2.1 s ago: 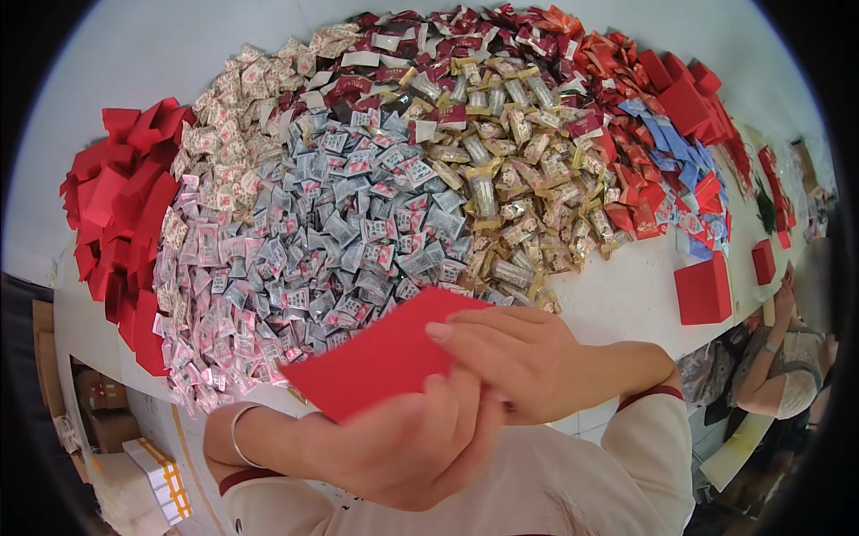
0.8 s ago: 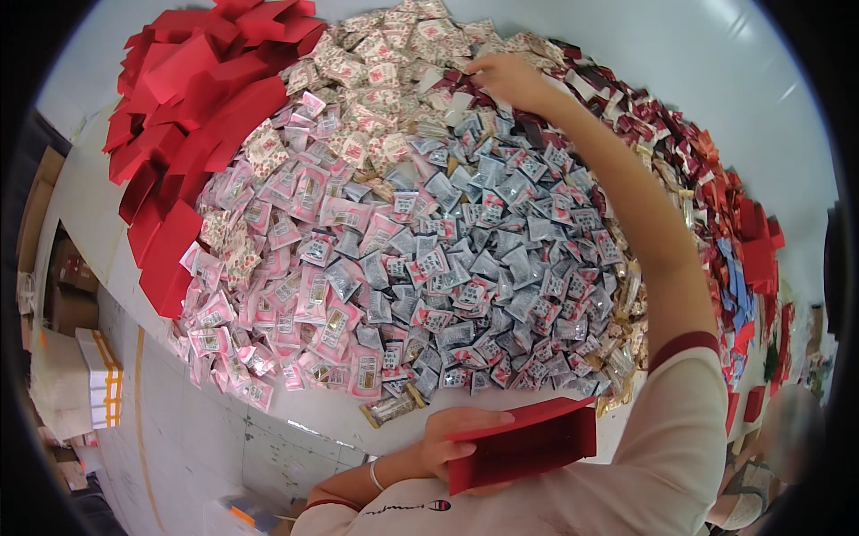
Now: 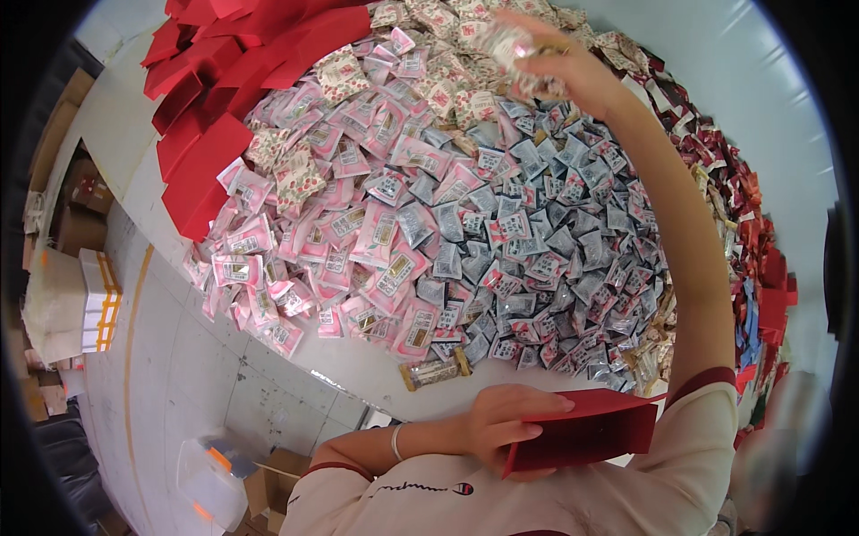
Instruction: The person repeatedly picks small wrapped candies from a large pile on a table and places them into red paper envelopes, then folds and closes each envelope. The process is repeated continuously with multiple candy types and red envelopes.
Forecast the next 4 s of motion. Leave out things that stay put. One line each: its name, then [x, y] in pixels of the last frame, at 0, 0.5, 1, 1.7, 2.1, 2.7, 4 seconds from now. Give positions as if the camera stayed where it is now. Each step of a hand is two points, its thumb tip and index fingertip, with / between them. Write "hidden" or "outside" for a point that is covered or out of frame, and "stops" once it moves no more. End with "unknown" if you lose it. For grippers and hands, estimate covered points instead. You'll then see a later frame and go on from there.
red paper gift box: [584, 430] [582, 428] [590, 441] [603, 435] [586, 429] [633, 396] [615, 439]
handful of assorted wrapped candies: [521, 56] [419, 122] [630, 155] [650, 148] [674, 448] [625, 436] hidden
left hand: [551, 462]/[544, 424] [551, 456]/[547, 424] [555, 462]/[567, 434] [568, 460]/[586, 428] [581, 446]/[605, 401] [592, 442]/[615, 395] [574, 453]/[596, 427]
right hand: [517, 58]/[500, 48] [436, 147]/[440, 140] [622, 181]/[615, 168] [643, 175]/[630, 145] [675, 468]/[677, 449] [618, 440]/[639, 415] [688, 133]/[686, 119]

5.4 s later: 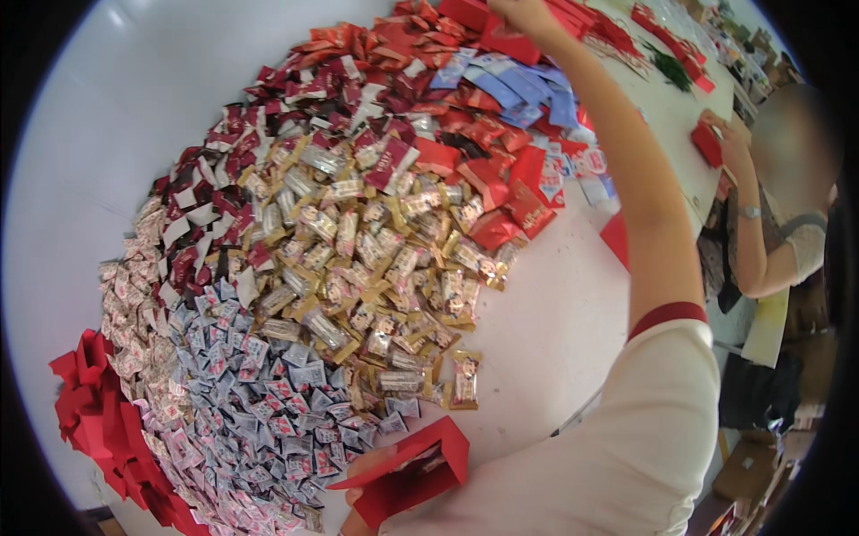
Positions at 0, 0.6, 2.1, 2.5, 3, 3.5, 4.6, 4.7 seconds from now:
red paper gift box: [409, 476] [400, 466] [381, 459] [411, 458] [418, 457] [417, 480] [423, 460] [425, 460]
red and white drink-print pouch: hidden [548, 169] [288, 460] [367, 436] [419, 479] [421, 485] hidden hidden
left hand: [422, 477]/[393, 415] [419, 483]/[383, 433] [351, 499]/[352, 475] [394, 488]/[380, 474] [431, 504]/[403, 479] [412, 517]/[336, 469] [411, 489]/[417, 475] [414, 490]/[419, 477]
right hand: outside [560, 165]/[545, 151] [414, 468]/[374, 464] [420, 472]/[428, 453] [471, 455]/[462, 454] [470, 468]/[445, 467] [463, 464]/[432, 445] [464, 465]/[433, 448]

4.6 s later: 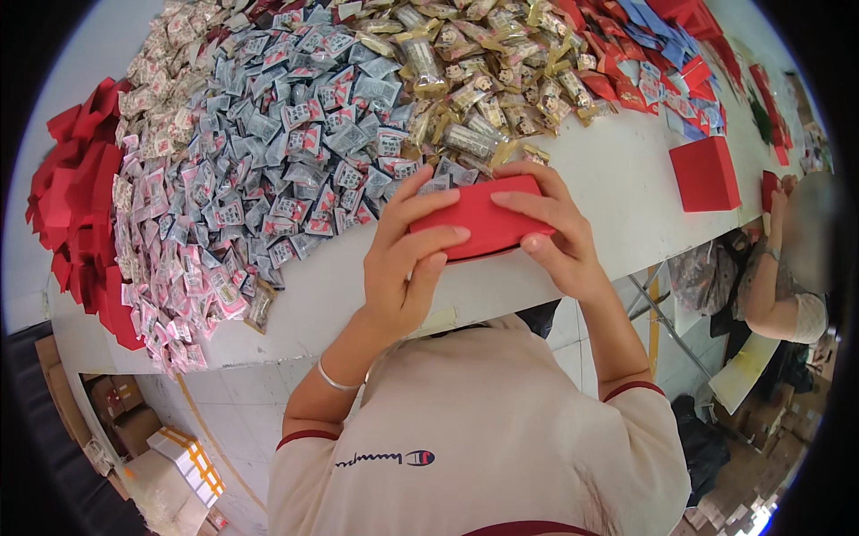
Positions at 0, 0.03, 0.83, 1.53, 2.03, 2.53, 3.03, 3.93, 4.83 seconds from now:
red paper gift box: [476, 218] [478, 219] [477, 230] [469, 235] [466, 226] [651, 183] [684, 174] [675, 167] [675, 167]
red paper gift box: hidden hidden hidden hidden hidden hidden [97, 183] [407, 294] [396, 245]
left hand: [447, 250]/[462, 233] [448, 254]/[462, 238] [448, 264]/[475, 256] [427, 259]/[457, 254] [432, 254]/[448, 241] [428, 274]/[414, 237] [123, 180]/[96, 179] [319, 367]/[300, 349] [402, 292]/[321, 231]
right hand: [519, 245]/[496, 202] [519, 246]/[496, 206] [497, 264]/[501, 231] [498, 273]/[500, 242] [491, 266]/[487, 231] [669, 230]/[692, 203] [689, 198]/[714, 183] [425, 282]/[352, 150] [435, 14]/outside

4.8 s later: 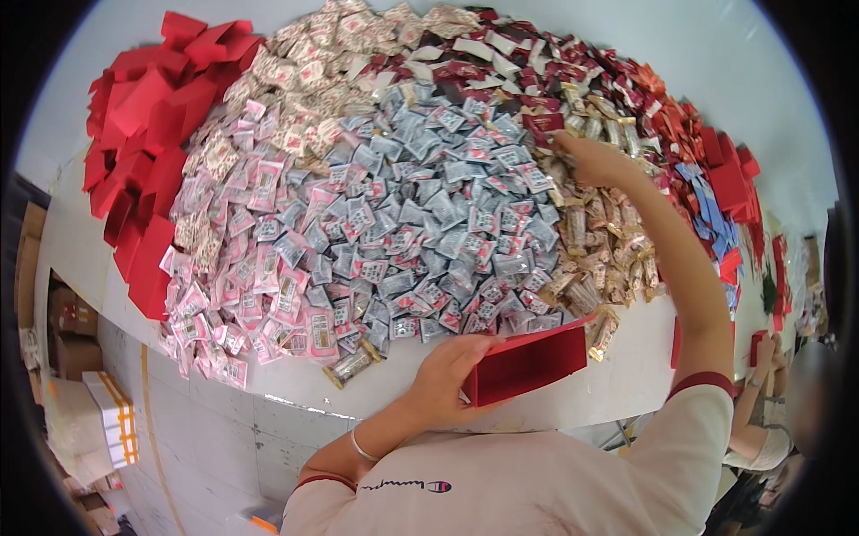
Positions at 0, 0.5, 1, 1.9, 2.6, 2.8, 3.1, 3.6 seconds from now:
red paper gift box: [528, 363] [485, 359] [418, 340] [463, 364] [498, 353] [503, 346] [540, 345] [545, 356]
handful of assorted wrapped candies: hidden hidden [460, 0] [361, 94] [453, 98] [547, 403] [548, 370] hidden
left hand: [505, 396]/[491, 338] [471, 406]/[441, 341] [470, 401]/[423, 334] [472, 403]/[415, 344] [479, 395]/[449, 333] [493, 402]/[467, 321] [545, 414]/[547, 329] [576, 400]/[590, 358]
right hand: [579, 170]/[559, 137] [470, 18]/[481, 15] outside [340, 115]/[328, 102] [420, 119]/[416, 85] [553, 401]/[535, 367] [570, 394]/[562, 375] [595, 392]/[594, 361]

